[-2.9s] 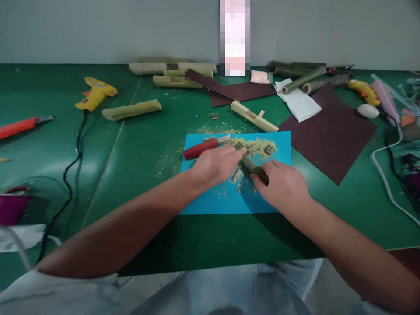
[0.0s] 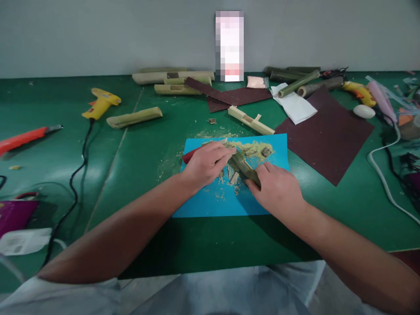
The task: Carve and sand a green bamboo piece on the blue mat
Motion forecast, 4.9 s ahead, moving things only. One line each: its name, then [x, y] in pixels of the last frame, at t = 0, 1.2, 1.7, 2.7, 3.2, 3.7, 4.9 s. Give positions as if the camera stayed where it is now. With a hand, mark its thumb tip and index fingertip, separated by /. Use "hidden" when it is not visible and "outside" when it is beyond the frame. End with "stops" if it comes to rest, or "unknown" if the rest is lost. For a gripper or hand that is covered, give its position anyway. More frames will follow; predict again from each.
left hand: [230, 155]/[238, 151] [236, 160]/[241, 151] [235, 154]/[239, 150] [235, 162]/[240, 159] [237, 164]/[242, 161] [236, 164]/[242, 159] [235, 160]/[238, 158]

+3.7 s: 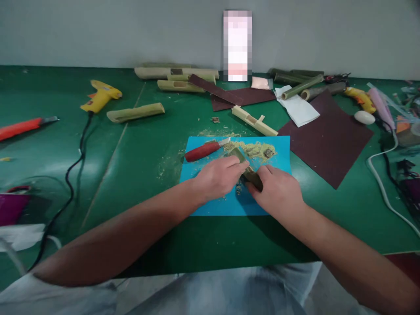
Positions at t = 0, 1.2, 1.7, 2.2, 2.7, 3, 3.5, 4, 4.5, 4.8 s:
left hand: [240, 163]/[245, 159] [239, 159]/[242, 157] [241, 163]/[245, 158] [238, 160]/[242, 157] [238, 158]/[244, 155] [238, 157]/[243, 152] [239, 158]/[243, 154] [233, 153]/[240, 148] [242, 161]/[245, 160] [241, 160]/[245, 159]

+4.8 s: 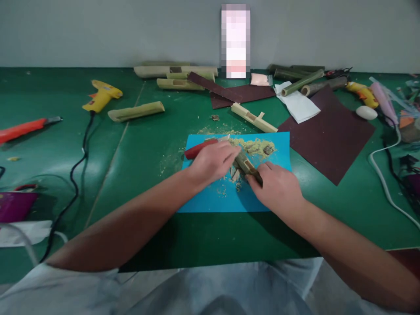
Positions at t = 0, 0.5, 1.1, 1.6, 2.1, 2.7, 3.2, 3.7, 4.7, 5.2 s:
left hand: [239, 158]/[243, 157] [238, 158]/[242, 157] [238, 159]/[242, 157] [238, 159]/[242, 158] [238, 161]/[243, 158] [235, 157]/[240, 153] [233, 155]/[238, 152] [235, 158]/[240, 153] [232, 155]/[237, 151] [233, 150]/[239, 145]

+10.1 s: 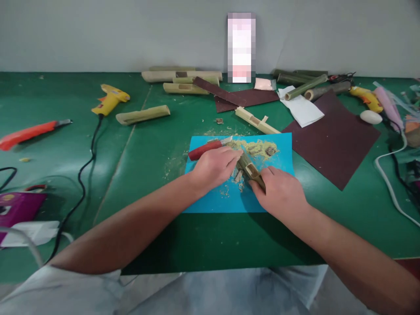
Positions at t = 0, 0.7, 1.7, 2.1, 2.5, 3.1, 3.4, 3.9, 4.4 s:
small folded sandpaper piece: hidden hidden hidden hidden hidden [230, 158] [235, 150] [227, 160] [238, 148]
left hand: [241, 164]/[245, 160] [240, 161]/[245, 158] [241, 165]/[246, 161] [240, 163]/[246, 159] [241, 164]/[246, 160] [238, 148]/[239, 156] [237, 145]/[237, 152] [238, 156]/[242, 150] [236, 147]/[242, 146]
right hand: [253, 180]/[261, 182] [253, 180]/[261, 182] [253, 181]/[262, 183] [253, 181]/[262, 183] [253, 181]/[263, 183] [261, 176]/[267, 180] [260, 175]/[267, 178] [259, 175]/[266, 174] [255, 177]/[263, 177]

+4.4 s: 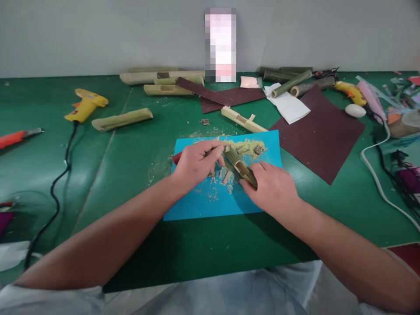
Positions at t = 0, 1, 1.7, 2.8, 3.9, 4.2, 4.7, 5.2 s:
small folded sandpaper piece: [224, 149] [213, 158] [219, 161] [221, 162] [216, 148] [213, 148] [212, 143] [218, 145]
left hand: [222, 147]/[229, 146] [225, 154]/[231, 150] [230, 159]/[235, 153] [231, 160]/[236, 154] [226, 149]/[225, 148] [226, 150]/[225, 150] [220, 147]/[216, 147] [218, 152]/[215, 155]

